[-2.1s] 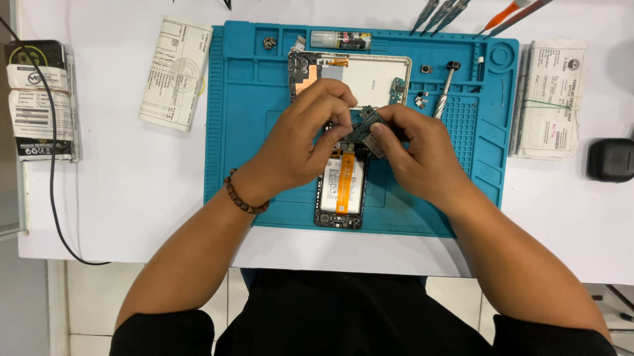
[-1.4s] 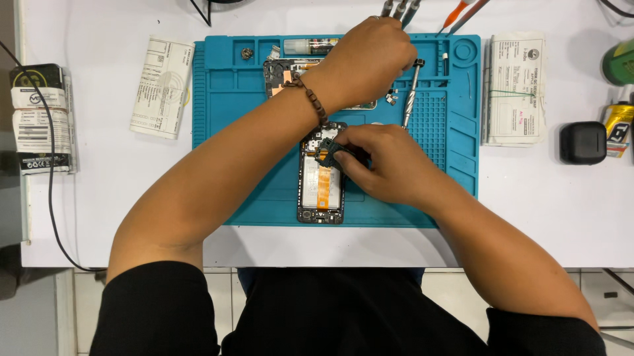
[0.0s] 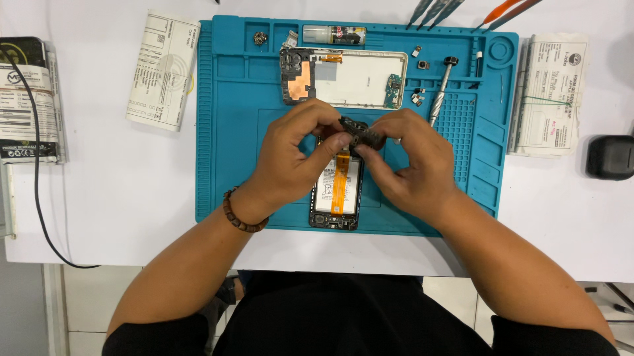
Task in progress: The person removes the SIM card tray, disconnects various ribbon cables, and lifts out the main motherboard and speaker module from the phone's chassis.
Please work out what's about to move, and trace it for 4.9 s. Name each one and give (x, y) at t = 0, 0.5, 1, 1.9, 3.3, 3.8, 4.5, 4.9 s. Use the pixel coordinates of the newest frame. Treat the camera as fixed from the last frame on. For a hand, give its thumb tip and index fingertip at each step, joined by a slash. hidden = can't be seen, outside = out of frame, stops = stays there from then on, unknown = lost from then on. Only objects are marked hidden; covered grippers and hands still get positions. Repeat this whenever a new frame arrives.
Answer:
green phone motherboard: (361, 133) (360, 133) (360, 136) (343, 133) (355, 47) (303, 70) stops
left hand: (348, 138)/(349, 134) (345, 140)/(346, 138) (343, 143)/(348, 137) (339, 161)/(338, 95) (348, 65)/(360, 5) (305, 82)/(306, 52) (303, 83)/(292, 43) (341, 138)/(326, 92)
right hand: (363, 147)/(367, 142) (371, 148)/(369, 146) (376, 140)/(364, 155) (360, 153)/(357, 144) (435, 102)/(448, 81) (440, 97)/(460, 75) (484, 73)/(502, 51) (449, 91)/(456, 74)

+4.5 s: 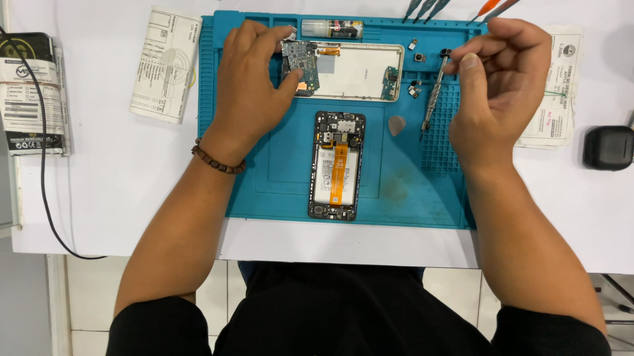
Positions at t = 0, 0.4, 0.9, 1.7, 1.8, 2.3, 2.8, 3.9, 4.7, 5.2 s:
black phone chassis with battery and orange ribbon cable: (337, 166) (337, 166) (344, 164) (348, 157) (346, 157) (334, 139) (315, 131) (309, 105) (306, 111) (301, 111)
long metal tweezers: (502, 9) (502, 9) hidden hidden hidden (530, 19) (443, 55) (507, 95) (445, 164) (444, 160)
small round vibration motor: (323, 128) hidden hidden hidden hidden hidden hidden (345, 132) (343, 136) (339, 137)
left hand: (302, 75)/(291, 36) (338, 126)/(324, 81) (367, 179)/(330, 108) (352, 189)/(344, 118) (349, 191)/(345, 129) (336, 178)/(347, 105) (334, 167)/(331, 93) (321, 137)/(304, 75) (321, 143)/(303, 83) (316, 144)/(301, 80)
right hand: (476, 59)/(492, 36) (442, 77)/(449, 60) (422, 93)/(420, 94) (500, 16)/(503, 34) (508, 18)/(499, 33) (536, 12)/(525, 8) (410, 92)/(409, 98) (500, 101)/(455, 114) (386, 166)/(395, 153) (388, 161)/(403, 148)

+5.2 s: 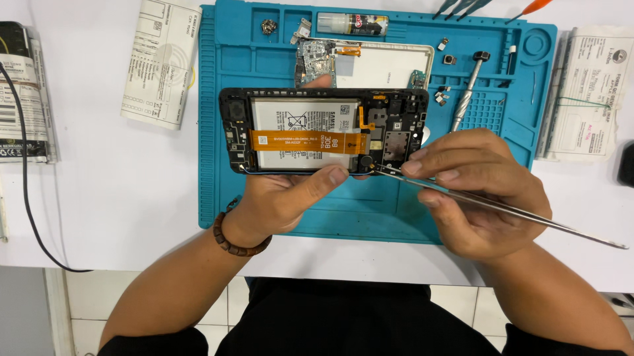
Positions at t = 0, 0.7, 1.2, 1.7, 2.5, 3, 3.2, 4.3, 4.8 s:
black phone chassis with battery and orange ribbon cable: (323, 132) (327, 128) (325, 127) (324, 129) (319, 123) (317, 119) stops
long metal tweezers: (500, 208) (487, 209) (485, 209) (480, 215) (431, 223) (417, 224) (428, 221) (401, 215) (403, 213)
small round vibration motor: (365, 161) (364, 161) (364, 158) (359, 164) (351, 154) (347, 152) (350, 149) (342, 145) (346, 143)
left hand: (341, 173)/(324, 96) (340, 170)/(324, 100) (343, 181)/(335, 121) (350, 182)/(339, 134) (342, 168)/(319, 88) (339, 162)/(323, 94) (341, 161)/(322, 90) (332, 152)/(331, 114) (337, 152)/(338, 116)
right hand: (426, 197)/(446, 185) (418, 197)/(429, 199) (420, 193)/(426, 195) (421, 200)/(422, 201) (388, 205)/(393, 207) (387, 207)/(384, 207) (386, 202)/(387, 200) (378, 199)/(369, 196) (379, 189)/(372, 192)

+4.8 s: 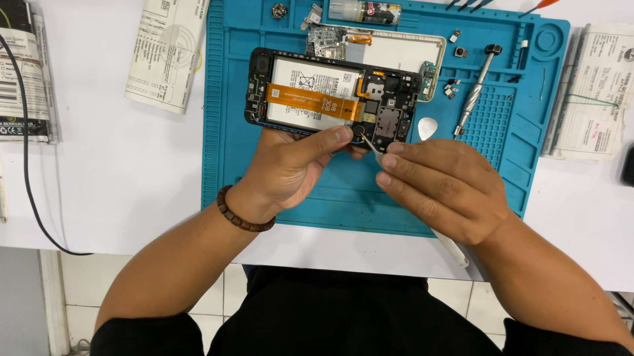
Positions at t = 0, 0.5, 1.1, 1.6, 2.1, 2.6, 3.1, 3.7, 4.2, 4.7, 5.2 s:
black phone chassis with battery and orange ribbon cable: (331, 100) (332, 100) (332, 100) (332, 101) (338, 107) (309, 87) (312, 89) (318, 92) (335, 109) (337, 114) (332, 108)
long metal tweezers: (415, 201) (410, 200) (409, 201) (405, 202) (438, 201) (508, 119) (468, 113) (515, 130) (460, 149) (469, 150) (537, 177)
small round vibration motor: (358, 130) (358, 129) (362, 129) (362, 127) (381, 134) (420, 79) (411, 76) (409, 87) stops
left hand: (348, 138)/(350, 102) (346, 137)/(350, 103) (347, 137)/(353, 102) (346, 137)/(352, 100) (355, 146)/(358, 109) (335, 123)/(320, 70) (338, 126)/(314, 67) (342, 132)/(320, 72) (350, 153)/(346, 108) (346, 150)/(338, 98) (343, 142)/(339, 95)
right hand: (391, 176)/(384, 178) (392, 180)/(378, 181) (389, 183)/(378, 182) (390, 185)/(376, 184) (420, 192)/(414, 181) (461, 95)/(458, 95) (436, 95)/(433, 96) (502, 113)/(470, 97) (425, 143)/(420, 132) (430, 143)/(426, 152) (553, 187)/(480, 166)

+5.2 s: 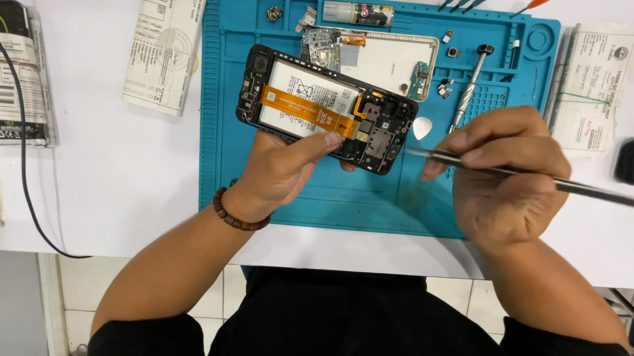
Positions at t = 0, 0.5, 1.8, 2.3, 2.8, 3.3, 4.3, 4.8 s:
long metal tweezers: (525, 175) (495, 176) (457, 192) (430, 208) (468, 209) (471, 196) (461, 203) (453, 241)
left hand: (337, 143)/(333, 97) (339, 148)/(339, 102) (334, 142)/(340, 104) (336, 142)/(345, 112) (341, 148)/(347, 113) (345, 155)/(355, 132) (345, 150)/(353, 124) (346, 155)/(355, 126)
right hand: (540, 185)/(471, 165) (428, 170)/(446, 160) (398, 183)/(410, 171) (384, 190)/(391, 181) (432, 203)/(425, 178) (410, 186)/(412, 171) (401, 185)/(398, 176) (426, 209)/(397, 186)

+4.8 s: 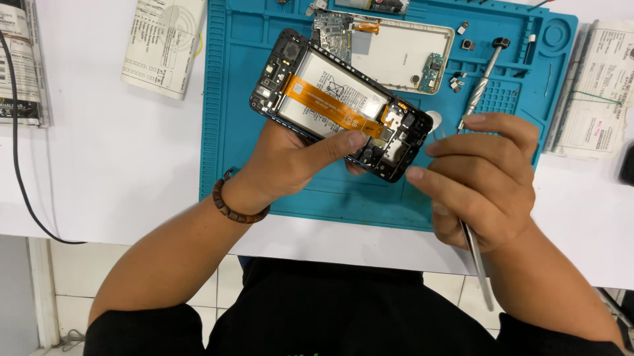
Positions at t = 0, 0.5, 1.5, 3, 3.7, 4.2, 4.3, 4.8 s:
black phone chassis with battery and orange ribbon cable: (340, 105) (346, 114) (314, 102) (350, 113) (302, 108) (303, 122) stops
long metal tweezers: (471, 237) (419, 206) hidden (486, 132) (441, 159) (417, 173) stops
left hand: (360, 146)/(369, 116) (365, 156)/(374, 130) (335, 119)/(330, 89) (380, 206)/(405, 146) (329, 151)/(316, 84) (341, 176)/(340, 159) (348, 170)/(354, 144) (346, 171)/(351, 140)
right hand: (444, 204)/(413, 179) (414, 166)/(397, 161) (394, 185)/(405, 165) (447, 148)/(435, 150) (382, 174)/(364, 150) (426, 141)/(436, 122) (429, 146)/(441, 125) (432, 138)/(442, 122)

